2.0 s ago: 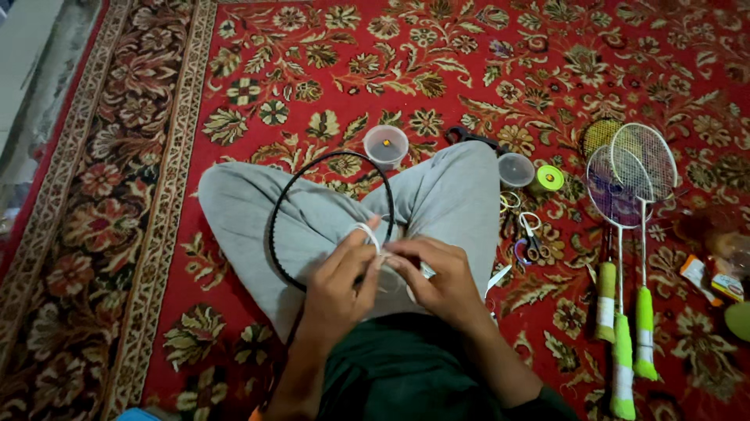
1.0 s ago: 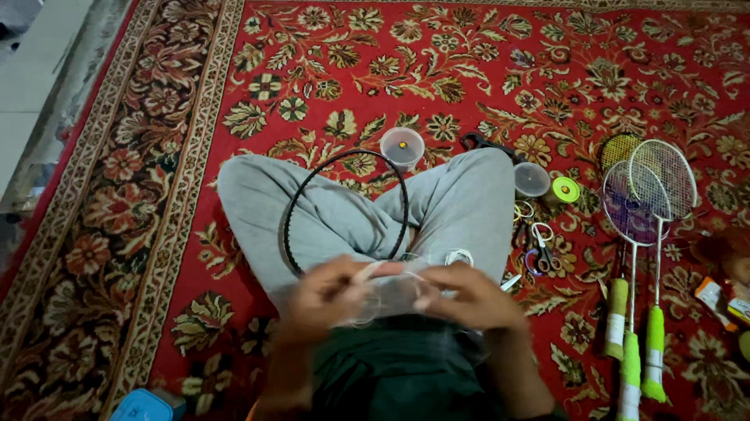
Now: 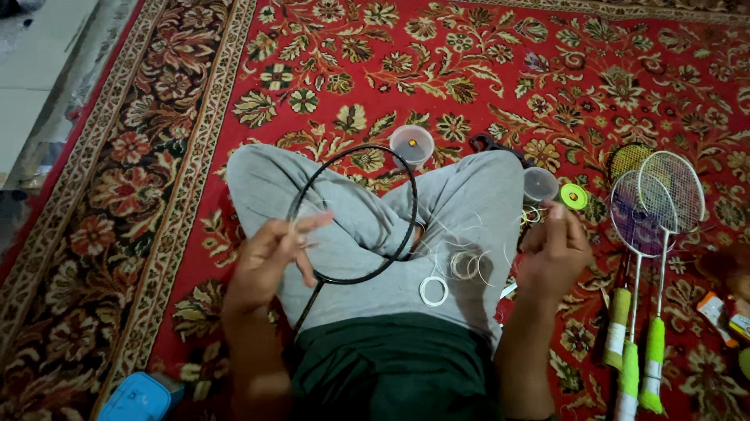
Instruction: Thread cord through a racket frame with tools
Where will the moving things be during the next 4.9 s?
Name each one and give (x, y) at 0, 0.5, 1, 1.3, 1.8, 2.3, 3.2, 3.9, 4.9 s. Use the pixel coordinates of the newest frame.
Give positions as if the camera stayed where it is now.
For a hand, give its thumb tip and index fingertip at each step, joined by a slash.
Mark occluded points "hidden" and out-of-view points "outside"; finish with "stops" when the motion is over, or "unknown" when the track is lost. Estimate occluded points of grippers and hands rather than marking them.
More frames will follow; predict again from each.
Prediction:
long white cord: (434, 225) (428, 286) (382, 229) (384, 275) (379, 214) (364, 239) (370, 240) (365, 268) (311, 288)
left hand: (292, 238)/(300, 243) (426, 303)/(430, 259) (170, 244)/(181, 232) (354, 267)/(363, 249) (225, 237)/(230, 228) (237, 263)/(256, 260) (300, 258)/(303, 258) (360, 276)/(363, 270) (315, 284)/(314, 282)
right hand: (559, 211)/(548, 204) (446, 284)/(439, 273) (594, 221)/(584, 219) (418, 283)/(410, 274) (534, 212)/(528, 209) (479, 226)/(477, 226) (443, 230)/(439, 224) (373, 270)/(366, 267) (401, 211)/(414, 185)

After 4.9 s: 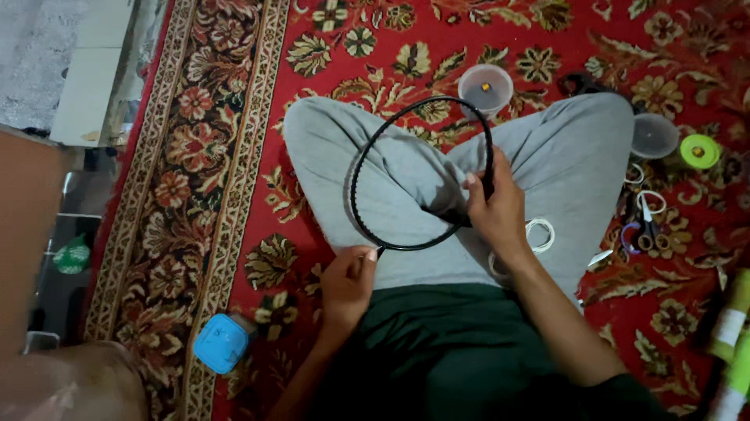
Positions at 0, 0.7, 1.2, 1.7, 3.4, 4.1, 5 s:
long white cord: (368, 255) (369, 258) (369, 258) hidden hidden (394, 219) (414, 241)
large black-handled scissors: (599, 258) (599, 258) (599, 258) (599, 258) (668, 237) (428, 230) (447, 267)
left hand: (373, 252)/(372, 248) (369, 252)/(370, 255) (377, 252)/(373, 251) (381, 252)/(386, 246) (390, 281)/(388, 275) (402, 215)/(414, 207) (421, 245)/(421, 239)
right hand: (470, 176)/(487, 144) (464, 176)/(483, 145) (464, 174)/(482, 142) (473, 179)/(493, 147) (657, 247)/(656, 251) (428, 244)/(442, 229) (443, 306)/(462, 283)

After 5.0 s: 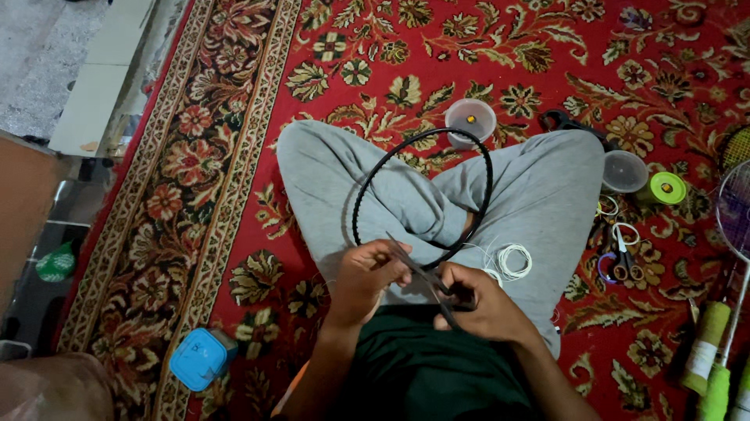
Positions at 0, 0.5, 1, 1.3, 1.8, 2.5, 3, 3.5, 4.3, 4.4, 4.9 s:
long white cord: (401, 257) (402, 259) (418, 250) (425, 242) (437, 228) (455, 205) (440, 186) (442, 185) (446, 184) (445, 183) hidden
large black-handled scissors: (432, 284) (431, 284) (536, 249) (627, 256) (628, 262) (630, 270) stops
left hand: (407, 261)/(408, 255) (405, 266)/(406, 259) (396, 259)/(405, 258) (412, 245)/(410, 243) (446, 237)/(449, 233) (479, 173)/(480, 165) (459, 117)/(457, 129) (460, 120)/(460, 135) (468, 121)/(463, 136) (474, 124)/(472, 134) (470, 156)/(481, 130)
right hand: (427, 321)/(446, 300) (428, 325)/(449, 305) (511, 279)/(536, 289) (586, 271)/(607, 291) (599, 252)/(602, 241) (462, 188)/(467, 173) (467, 147)/(468, 146) (467, 147)/(466, 144) (473, 143)/(471, 144) (473, 141)/(472, 142) (488, 138)/(498, 125)

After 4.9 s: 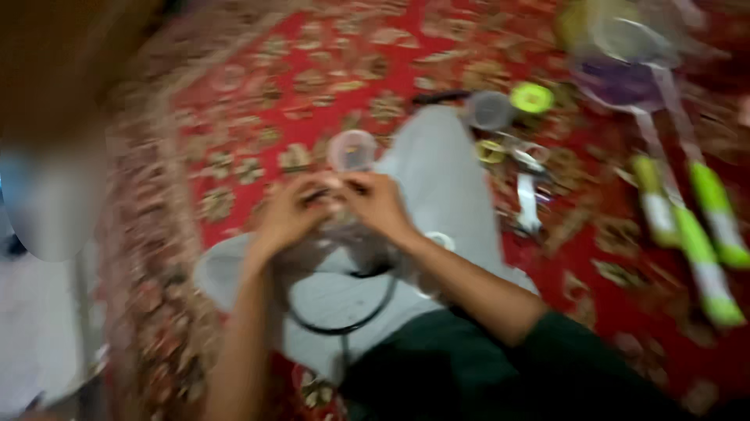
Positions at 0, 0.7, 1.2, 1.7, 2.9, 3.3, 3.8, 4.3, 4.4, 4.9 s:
black unstrung racket frame: (340, 260) (380, 245) (340, 263) (330, 232) (349, 212) (353, 219) (361, 221) (359, 231) (360, 233) (356, 237)
long white cord: hidden hidden (441, 230) (400, 259) (322, 210) (329, 219) (335, 228) (325, 238) (325, 241) (316, 247)
small black and gold hand tool: (504, 169) (504, 169) (504, 169) hidden (478, 233) (444, 227) (445, 236) (428, 256) stops
left hand: (334, 209)/(329, 183) (388, 228)/(383, 224) (419, 249)/(404, 244) (384, 257)/(385, 237) (400, 239)/(393, 220) (405, 249)/(396, 228) (414, 252)/(402, 235) (409, 263)/(398, 248) (408, 266)/(398, 252) (401, 272)/(393, 259)
right hand: (336, 187)/(337, 171) (411, 197)/(404, 202) (459, 220)/(449, 224) (506, 162)/(519, 155) (476, 255)/(455, 206) (451, 250)/(416, 218) (463, 250)/(418, 221) (452, 252)/(421, 240) (449, 252)/(421, 243) (458, 271)/(409, 242)

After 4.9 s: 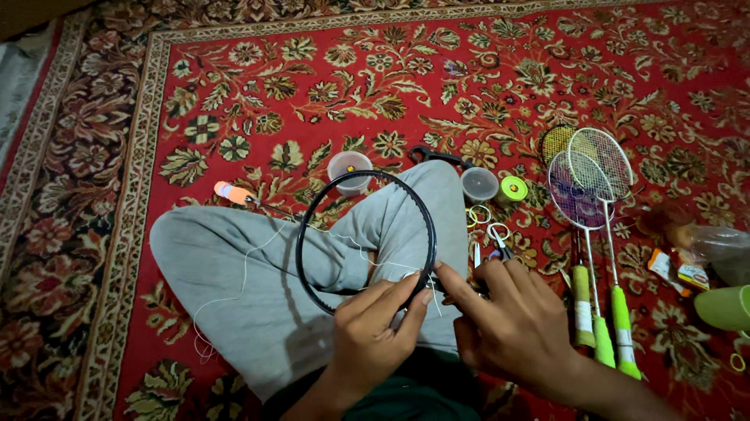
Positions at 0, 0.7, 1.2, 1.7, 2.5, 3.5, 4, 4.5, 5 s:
black unstrung racket frame: (366, 246) (364, 252) (361, 253) (362, 254) (363, 253) (362, 253) (359, 254) (355, 255) (354, 268)
long white cord: (349, 240) (347, 246) (343, 249) (344, 249) (346, 249) (345, 249) (339, 250) (335, 252) (338, 264)
small black and gold hand tool: (457, 287) (445, 299) (467, 311) (447, 304) (457, 313) (451, 314) (442, 309) (463, 301) (458, 305)
left hand: (425, 290)/(421, 275) (425, 301)/(420, 284) (424, 305)/(418, 288) (426, 305)/(419, 287) (428, 307)/(418, 288) (426, 304)/(417, 285) (422, 308)/(412, 286) (418, 311)/(408, 294) (413, 329)/(406, 295)
right hand: (468, 306)/(436, 265) (464, 301)/(437, 280) (464, 317)/(440, 295) (462, 305)/(438, 281) (458, 324)/(432, 299) (457, 316)/(437, 285) (439, 332)/(420, 307) (459, 316)/(436, 282) (471, 322)/(437, 286)

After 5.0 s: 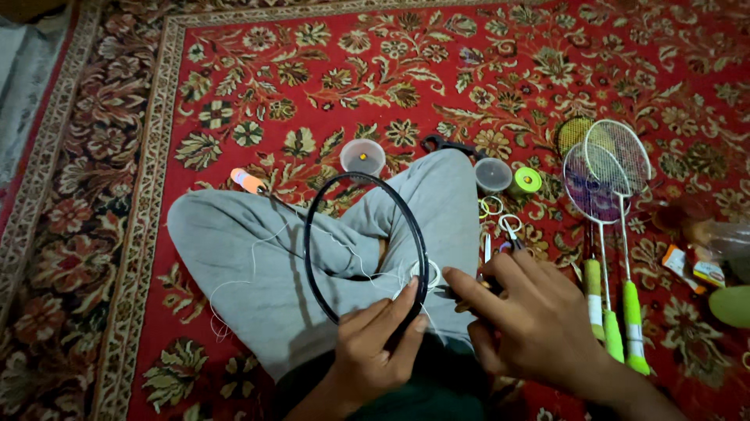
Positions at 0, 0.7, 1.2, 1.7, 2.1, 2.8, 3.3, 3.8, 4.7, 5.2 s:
black unstrung racket frame: (366, 254) (361, 253) (357, 254) (351, 258) (353, 257) (352, 258) (354, 258) (358, 258) (363, 260) (364, 242)
small black and gold hand tool: (469, 292) (448, 289) (443, 295) (442, 305) (440, 297) (433, 303) (442, 309) (440, 307) (450, 310) (469, 296)
left hand: (422, 315)/(416, 281) (414, 316)/(410, 283) (412, 315)/(411, 285) (405, 318)/(405, 288) (405, 319)/(406, 290) (405, 319)/(407, 292) (407, 322)/(408, 293) (410, 325)/(413, 295) (415, 326)/(414, 297) (420, 306)/(412, 272)
right hand: (481, 310)/(447, 274) (472, 314)/(438, 273) (472, 315)/(428, 274) (460, 318)/(430, 289) (467, 319)/(426, 278) (456, 309)/(425, 287) (462, 321)/(428, 286) (462, 321)/(432, 289) (457, 328)/(434, 324) (471, 312)/(457, 272)

